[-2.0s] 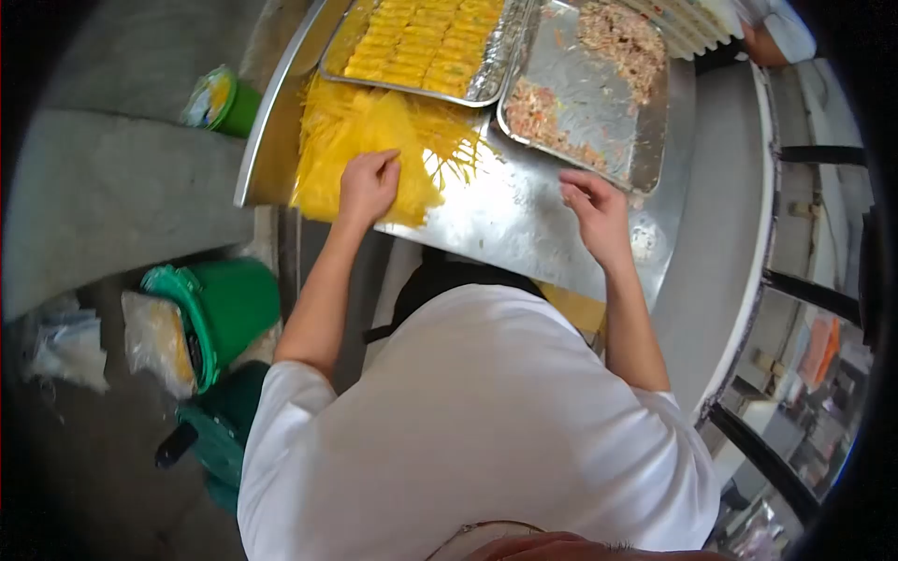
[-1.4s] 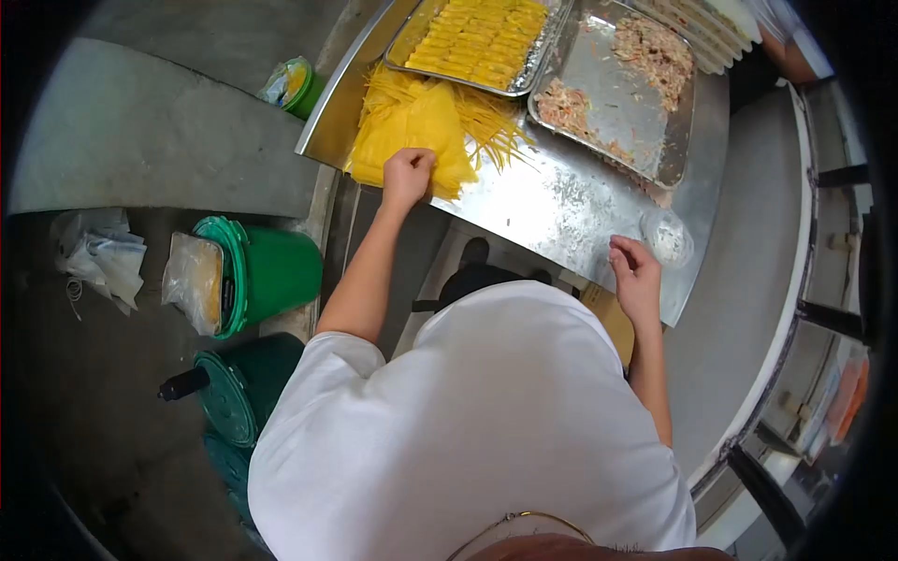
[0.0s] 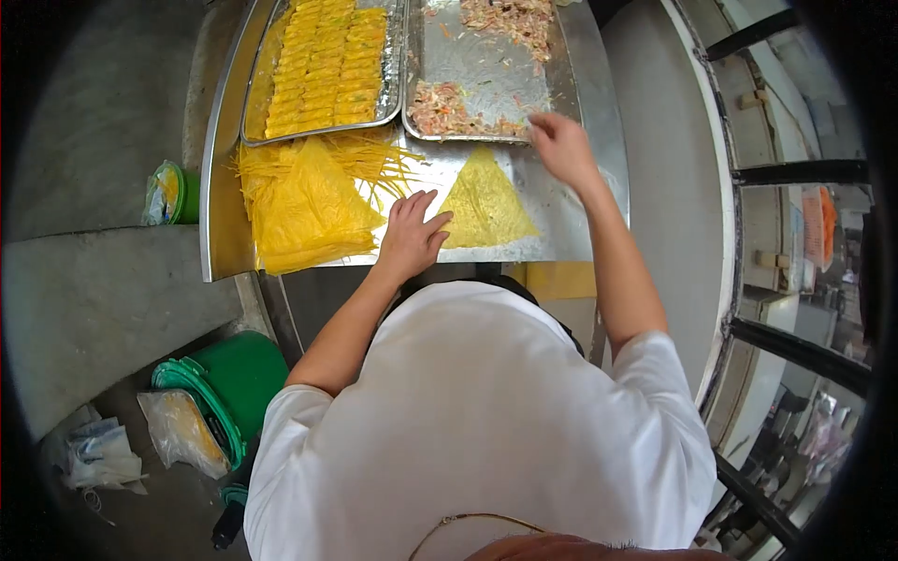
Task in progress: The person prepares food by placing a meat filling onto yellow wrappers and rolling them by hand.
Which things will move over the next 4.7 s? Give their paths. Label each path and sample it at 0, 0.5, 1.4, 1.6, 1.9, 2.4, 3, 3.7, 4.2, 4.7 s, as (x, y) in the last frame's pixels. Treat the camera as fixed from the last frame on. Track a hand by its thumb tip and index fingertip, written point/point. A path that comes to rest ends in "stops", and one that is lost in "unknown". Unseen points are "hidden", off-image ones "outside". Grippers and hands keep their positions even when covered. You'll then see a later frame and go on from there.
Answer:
portion of meat filling: hidden hidden (485, 167) (465, 216) (469, 218) (473, 217) (475, 217) (481, 216) stops
right hand: (534, 134)/(532, 121) (495, 131)/(501, 130) (488, 173)/(479, 170) (469, 219)/(463, 212) (485, 220)/(478, 217) (490, 213)/(490, 210) (491, 218)/(491, 206) (507, 210)/(504, 210) (521, 219)/(527, 219) (516, 230)/(518, 230)

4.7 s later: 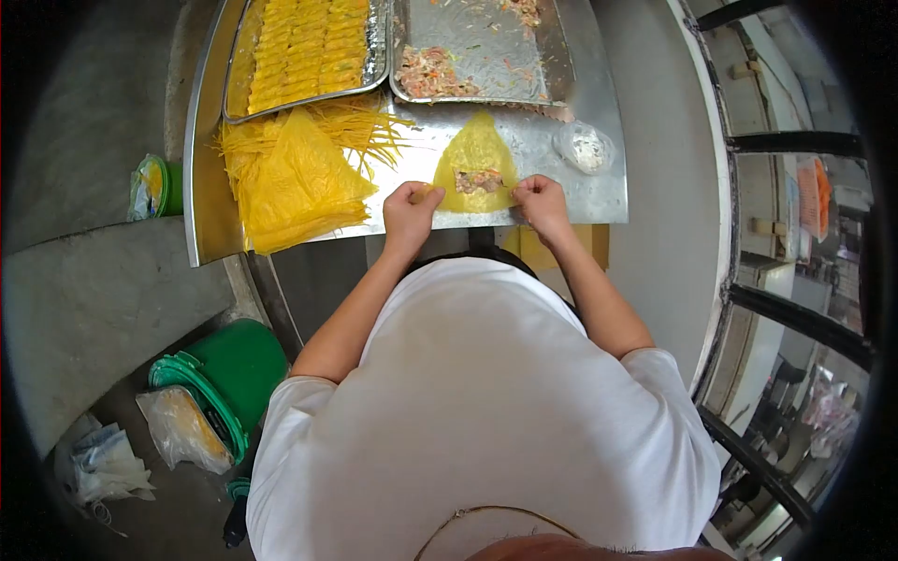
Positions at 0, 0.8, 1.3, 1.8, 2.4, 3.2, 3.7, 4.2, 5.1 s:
yellow triangular wrapper: (476, 167) (480, 156) (466, 157) (473, 174) (487, 184) (501, 175) (503, 168) stops
left hand: (439, 191)/(430, 190) (475, 216)/(475, 194) (466, 212)/(466, 177) (462, 225)/(475, 169) (455, 222)/(478, 204) (472, 202)/(474, 187) (472, 191)/(473, 176) (474, 186)/(478, 163) (472, 186)/(473, 162)
right hand: (513, 193)/(515, 193) (494, 187)/(494, 178) (477, 191)/(477, 185) (519, 216)/(512, 174) (493, 225)/(487, 206) (486, 207)/(486, 192) (488, 192)/(489, 180) (554, 162)/(556, 144) (594, 163)/(574, 130)

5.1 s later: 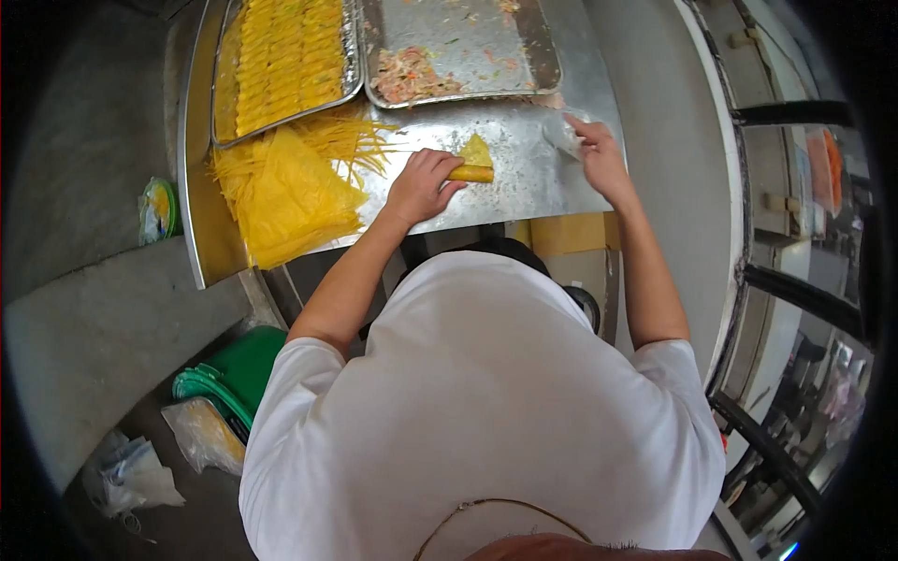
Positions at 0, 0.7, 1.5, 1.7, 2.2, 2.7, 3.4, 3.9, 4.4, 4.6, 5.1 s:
yellow triangular wrapper: (471, 170) (470, 170) (470, 170) (471, 171) (468, 168) (471, 146) (476, 139) (434, 132) (350, 42) outside outside
left hand: (462, 185)/(460, 161) (462, 186)/(461, 166) (461, 184)/(460, 164) (462, 185)/(461, 165) (463, 182)/(462, 164) (465, 156)/(465, 136) (405, 193)/(386, 174) (294, 186)/(280, 177) (305, 191)/(294, 182) stops
right hand: (586, 151)/(562, 117) (511, 165)/(482, 144) (572, 158)/(550, 120) (513, 161)/(480, 135) (482, 183)/(479, 162) (481, 161)/(479, 137) (496, 152)/(486, 113) (439, 123)/(419, 130) (348, 45)/(345, 43) outside outside

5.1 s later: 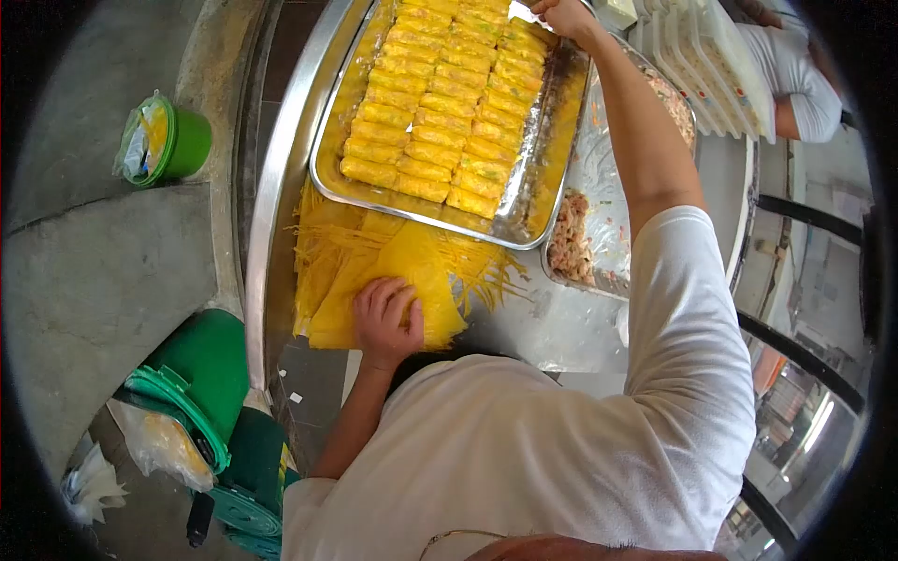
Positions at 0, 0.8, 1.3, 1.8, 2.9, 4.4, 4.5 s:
yellow triangular wrapper: hidden hidden (415, 310) (424, 305) (413, 301) (567, 340) (561, 337)
left hand: (413, 301)/(410, 289) (415, 308)/(412, 295) (342, 307)/(335, 292) (438, 328)/(426, 319) (439, 332)/(430, 322) (513, 341)/(502, 326) (512, 341)/(500, 324)
right hand: (533, 13)/(536, 17) (614, 39)/(609, 24) (638, 317)/(635, 302) (641, 354)/(639, 340) (510, 362)/(504, 346) (601, 362)/(598, 349) (600, 360)/(598, 346)

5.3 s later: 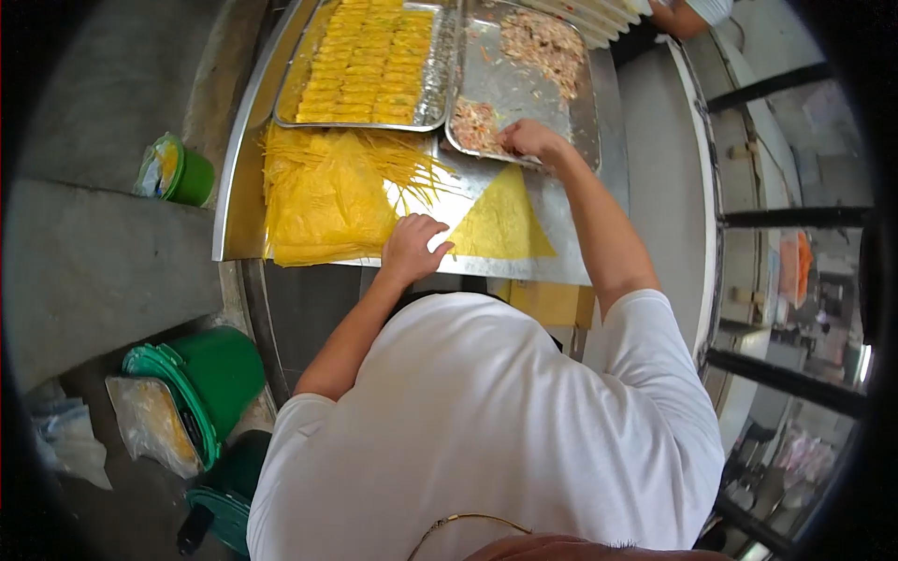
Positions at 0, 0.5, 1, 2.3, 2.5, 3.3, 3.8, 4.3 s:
portion of meat filling: (504, 140) (498, 145) (512, 204) (507, 229) (506, 229) (498, 225) (511, 230) (509, 229)
right hand: (501, 145)/(501, 148) (500, 154)/(503, 153) (508, 201)/(499, 200) (524, 228)/(520, 223) (522, 226)/(520, 223) (501, 230)/(502, 228) (531, 215)/(523, 205) (523, 237)/(519, 222)

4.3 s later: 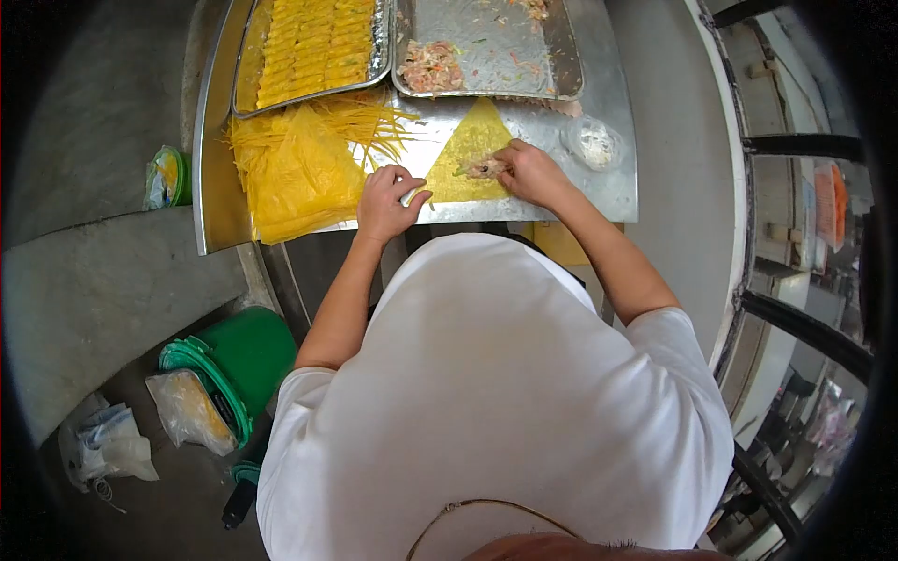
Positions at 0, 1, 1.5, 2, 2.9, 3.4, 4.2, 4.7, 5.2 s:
yellow triangular wrapper: (474, 153) (474, 153) (474, 153) (490, 156) (484, 148) (470, 150) (487, 188) (490, 173) (488, 171)
left hand: (427, 194)/(422, 185) (425, 193)/(419, 185) (423, 195)/(418, 185) (440, 183)/(429, 177) (482, 200)/(479, 180) (473, 203)/(470, 161) (467, 224)/(490, 195) (475, 199)/(483, 188) (482, 196)/(482, 182)
right hand: (504, 175)/(497, 159) outside (504, 162)/(499, 160) (529, 182)/(535, 178) (501, 173)/(505, 170) (482, 191)/(480, 179) (511, 226)/(494, 194) (499, 204)/(492, 192) (497, 200)/(495, 189)

